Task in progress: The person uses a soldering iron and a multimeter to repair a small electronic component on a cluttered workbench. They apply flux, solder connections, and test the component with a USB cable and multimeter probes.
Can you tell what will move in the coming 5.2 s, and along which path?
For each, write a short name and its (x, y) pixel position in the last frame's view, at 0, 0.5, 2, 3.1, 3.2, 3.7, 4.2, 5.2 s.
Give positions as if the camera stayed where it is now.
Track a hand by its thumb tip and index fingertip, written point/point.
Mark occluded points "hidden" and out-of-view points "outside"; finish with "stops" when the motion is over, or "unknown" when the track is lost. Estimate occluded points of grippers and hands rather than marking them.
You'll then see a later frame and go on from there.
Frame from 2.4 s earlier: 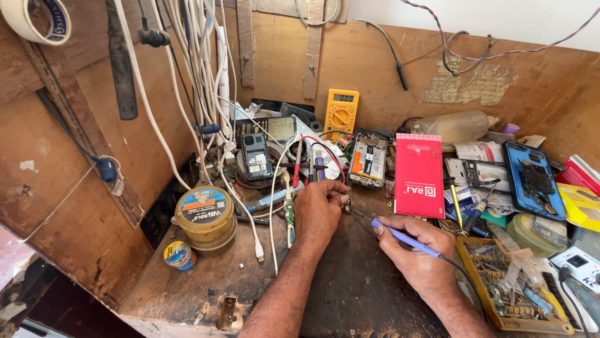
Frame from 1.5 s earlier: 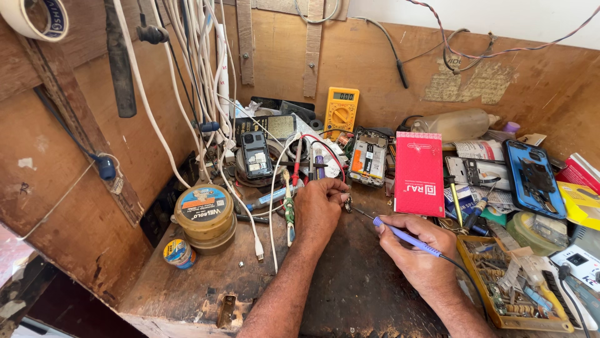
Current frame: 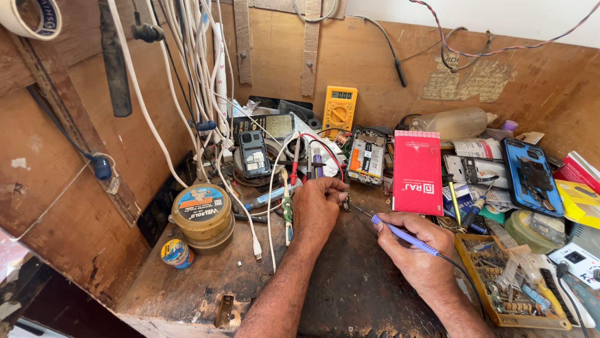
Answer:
purple-handled soldering iron: (400, 233) (400, 233) (419, 224) (416, 222) (416, 222) (416, 223) (417, 219) (421, 220)
right hand: (378, 228)/(381, 218) (378, 228)/(381, 218) (394, 215)/(395, 205) (396, 213)/(394, 203) (396, 213)/(394, 203) (397, 213)/(395, 204) (392, 213)/(390, 201) (392, 213)/(392, 203)

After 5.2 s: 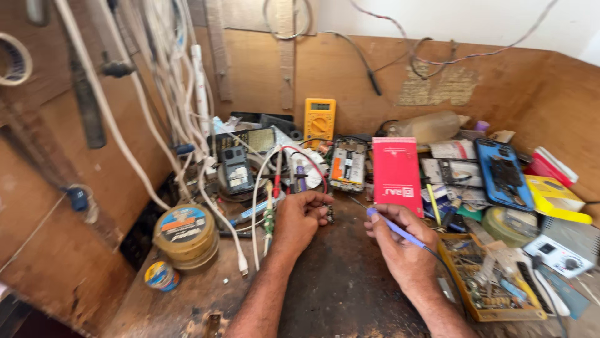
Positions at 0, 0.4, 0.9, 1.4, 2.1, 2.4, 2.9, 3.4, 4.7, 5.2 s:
purple-handled soldering iron: (393, 227) (427, 212) outside outside outside outside stops
small circuit board: (329, 213) (325, 216) (318, 219) (318, 221) (326, 221) (329, 209) (278, 180) hidden hidden (332, 215)
white USB cable: (253, 214) (253, 214) (253, 214) (253, 214) (253, 214) (253, 214) (257, 257) (257, 270) (352, 223) (328, 271)
left hand: (323, 209)/(331, 199) (319, 213)/(326, 202) (313, 218)/(317, 208) (313, 216)/(314, 207) (324, 218)/(325, 208) (322, 208)/(325, 197) (270, 176)/(271, 174) (266, 183)/(264, 180) (342, 230)/(335, 229) (323, 210)/(323, 210)
right hand: (375, 218)/(375, 209) (390, 215)/(389, 209) (584, 237)/(583, 231) outside outside/(564, 308) (552, 272)/(531, 285) (365, 244)/(359, 265) (348, 248)/(348, 268) (373, 198)/(352, 201) (377, 208)/(364, 208)

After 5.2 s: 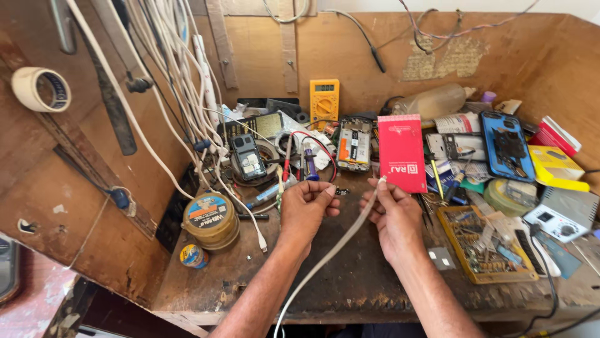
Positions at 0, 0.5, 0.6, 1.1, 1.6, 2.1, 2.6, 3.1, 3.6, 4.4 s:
white USB cable: (339, 244) (339, 268) (340, 267) (339, 271) (338, 273) (338, 275) (337, 278) stops
left hand: (332, 188)/(332, 188) (334, 192)/(337, 189) (334, 190)/(336, 188) (344, 190)/(346, 189) stops
right hand: (384, 183)/(371, 184) (359, 196)/(355, 197) (360, 197)/(357, 197) (356, 200)/(356, 196) (354, 199)/(355, 195) (358, 198)/(356, 199) stops

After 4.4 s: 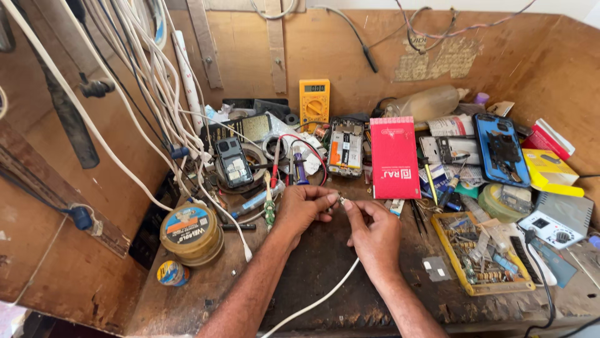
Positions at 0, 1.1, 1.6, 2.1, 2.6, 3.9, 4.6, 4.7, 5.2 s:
white USB cable: (327, 294) (328, 298) (329, 299) (328, 295) (327, 298) (345, 273) (340, 283) (339, 284) (332, 289)
red multimeter probe: (275, 173) (275, 173) (275, 173) (275, 173) (275, 173) (275, 173) (282, 151) (283, 148) (287, 135)
left hand: (335, 196)/(336, 195) (336, 198)/(337, 199) (336, 199)/(336, 200) (334, 197)/(334, 201) (336, 195)/(333, 202) (268, 152)/(271, 150) (289, 167)/(274, 150) (289, 167)/(275, 151) (293, 149)/(283, 147)
right hand: (348, 203)/(346, 208) (343, 210)/(346, 205) (342, 210)/(343, 205) (340, 208)/(343, 204) (341, 209)/(343, 204) (334, 214)/(342, 214) stops

